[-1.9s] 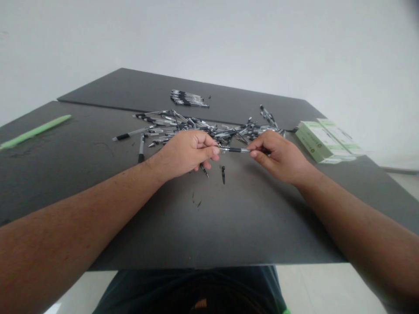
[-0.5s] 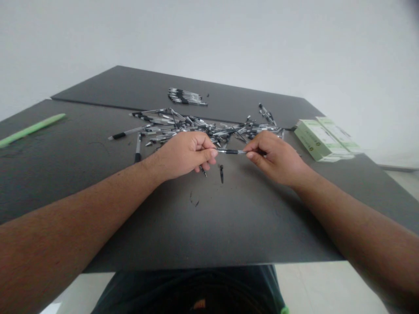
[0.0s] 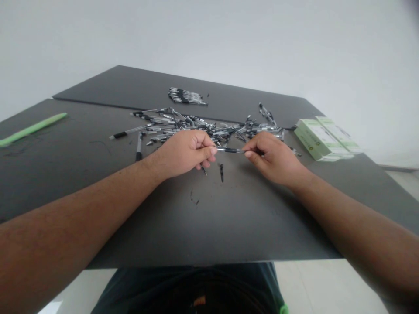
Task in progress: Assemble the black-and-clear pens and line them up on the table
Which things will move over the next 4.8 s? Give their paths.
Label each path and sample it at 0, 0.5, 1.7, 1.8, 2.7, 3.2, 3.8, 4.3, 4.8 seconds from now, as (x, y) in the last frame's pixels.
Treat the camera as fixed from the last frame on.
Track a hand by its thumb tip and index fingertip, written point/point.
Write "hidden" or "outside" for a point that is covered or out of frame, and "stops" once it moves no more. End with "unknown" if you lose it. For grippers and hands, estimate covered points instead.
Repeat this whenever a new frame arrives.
black-and-clear capped pen: (238, 151) (238, 150) (246, 141) (248, 136) (194, 106) (190, 104) stops
left hand: (214, 151)/(211, 155) (214, 148)/(209, 152) (216, 145)/(208, 154) (219, 149)/(211, 158) (223, 151)/(216, 158) (224, 153)/(217, 160) (220, 151)/(213, 159) (214, 151)/(210, 158) (214, 154)/(209, 159)
right hand: (244, 153)/(244, 155) (245, 154)/(244, 154) (255, 145)/(254, 145) (258, 140)/(257, 140) (204, 109)/(203, 110) (201, 106)/(201, 108) (250, 111)/(249, 111) (268, 137)/(265, 136) (265, 142)/(259, 141)

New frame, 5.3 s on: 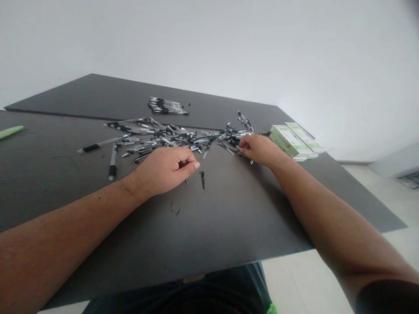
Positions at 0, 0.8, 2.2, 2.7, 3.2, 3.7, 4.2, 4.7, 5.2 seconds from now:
clear pen with black grip: hidden (247, 135) (242, 148) (235, 156) (237, 151) (235, 146) (231, 149) stops
thin ink refill: hidden hidden (228, 148) (214, 157) (209, 155) (197, 143) (198, 146) stops
left hand: (195, 164)/(190, 170) (196, 166)/(192, 171) (196, 165)/(192, 170) (192, 156)/(192, 150) (190, 153)/(189, 157) (175, 140)/(172, 149) (178, 142)/(176, 152) stops
right hand: (243, 150)/(240, 149) (247, 142)/(241, 138) (235, 150)/(237, 154) (228, 161)/(229, 160) (229, 159)/(227, 155) (234, 149)/(230, 148) (232, 151)/(227, 151) stops

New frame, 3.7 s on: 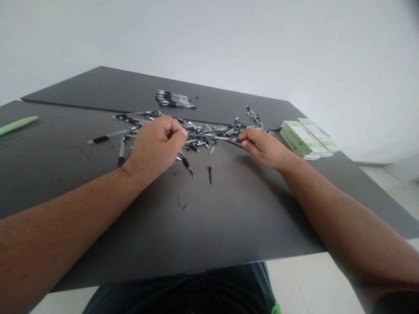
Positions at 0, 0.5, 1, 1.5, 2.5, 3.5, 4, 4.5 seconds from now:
clear pen with black grip: (243, 141) (240, 144) (240, 144) (240, 144) (226, 157) (239, 140) (238, 142) (237, 144)
thin ink refill: (204, 136) (206, 140) (206, 141) (208, 141) (212, 156) hidden hidden hidden
left hand: (182, 132)/(179, 141) (185, 135)/(183, 145) (187, 137)/(184, 144) (185, 137)/(184, 144) (207, 161)/(210, 156) (191, 147)/(196, 144) (172, 128)/(175, 126) (165, 156)/(165, 158)
right hand: (242, 144)/(238, 144) (240, 146)/(235, 146) (240, 147)/(235, 147) (240, 147)/(236, 147) (229, 160)/(224, 159) (235, 144)/(236, 142) (236, 146)/(236, 143) (236, 148)/(236, 145)

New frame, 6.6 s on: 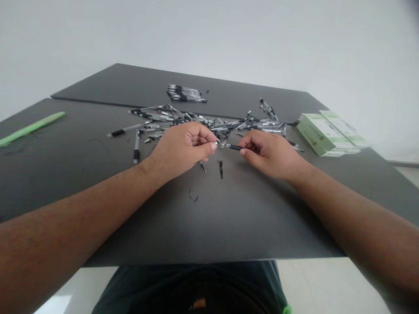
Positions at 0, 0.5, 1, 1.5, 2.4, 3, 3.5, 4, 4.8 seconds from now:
clear pen with black grip: (242, 149) (239, 152) (236, 157) stops
small silver pen tip cone: (217, 143) (219, 149) (219, 155) stops
left hand: (215, 148)/(213, 144) (217, 153)/(217, 149) (215, 156)/(217, 159) (215, 157)/(217, 160) (213, 158)/(216, 161) (216, 158)/(219, 154) (215, 156)/(215, 157) stops
right hand: (242, 153)/(240, 152) (240, 156)/(237, 155) (237, 160)/(234, 160) (238, 163)/(236, 161) (235, 160)/(233, 163) (237, 160)/(236, 161) (237, 161)/(237, 161) (236, 160)/(235, 163) (235, 163)/(234, 165)

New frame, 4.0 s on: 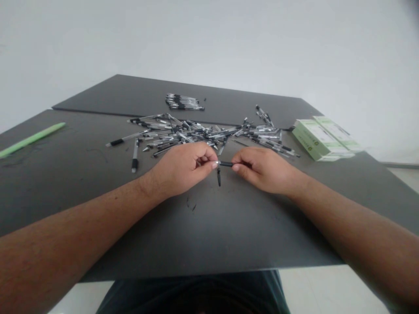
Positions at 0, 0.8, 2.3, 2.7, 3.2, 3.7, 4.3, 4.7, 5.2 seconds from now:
clear pen with black grip: (234, 165) (234, 166) (240, 154) (240, 154) (239, 156) (238, 156) (238, 157) stops
small silver pen tip cone: (218, 163) (217, 164) (222, 147) (223, 147) (223, 149) (221, 150) (221, 152) (221, 153) hidden
clear pen cap with black clip: hidden hidden hidden hidden hidden (183, 154) (207, 144) (210, 146) (218, 156)
left hand: (213, 164)/(213, 165) (212, 165)/(213, 167) (172, 138)/(177, 138) (172, 140)/(178, 142) (175, 150)/(178, 150) (174, 153)/(178, 152) (203, 147)/(203, 143) (205, 148)/(204, 144) (212, 159)/(214, 156)
right hand: (233, 167)/(233, 170) (232, 170)/(231, 172) (240, 157)/(240, 160) (241, 158)/(240, 159) (240, 159)/(240, 160) (240, 159)/(239, 161) (239, 160)/(237, 162) stops

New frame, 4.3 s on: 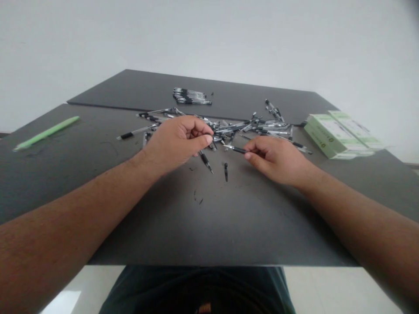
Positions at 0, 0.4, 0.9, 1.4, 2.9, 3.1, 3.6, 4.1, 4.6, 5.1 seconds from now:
clear pen with black grip: (246, 152) (246, 152) (245, 154) (245, 153) (252, 140) (251, 129) (203, 107) (196, 104) stops
clear pen cap with black clip: (215, 138) (217, 140) (225, 150) (226, 150) (238, 136) (242, 127) (196, 108) hidden hidden hidden
left hand: (210, 140)/(210, 136) (213, 142)/(211, 138) (220, 154)/(221, 150) (217, 153)/(216, 154) (217, 151)/(216, 158) (222, 153)/(221, 160) (226, 154)/(223, 161) (228, 156)/(221, 164) (225, 157)/(223, 163) (216, 155)/(216, 161)
right hand: (247, 156)/(244, 157) (246, 156)/(244, 157) (245, 158)/(243, 159) (246, 156)/(241, 157) (258, 144)/(251, 145) (258, 134)/(253, 133) (208, 109)/(206, 109) (202, 105)/(202, 106) (222, 106)/(223, 106) (293, 126)/(291, 126)

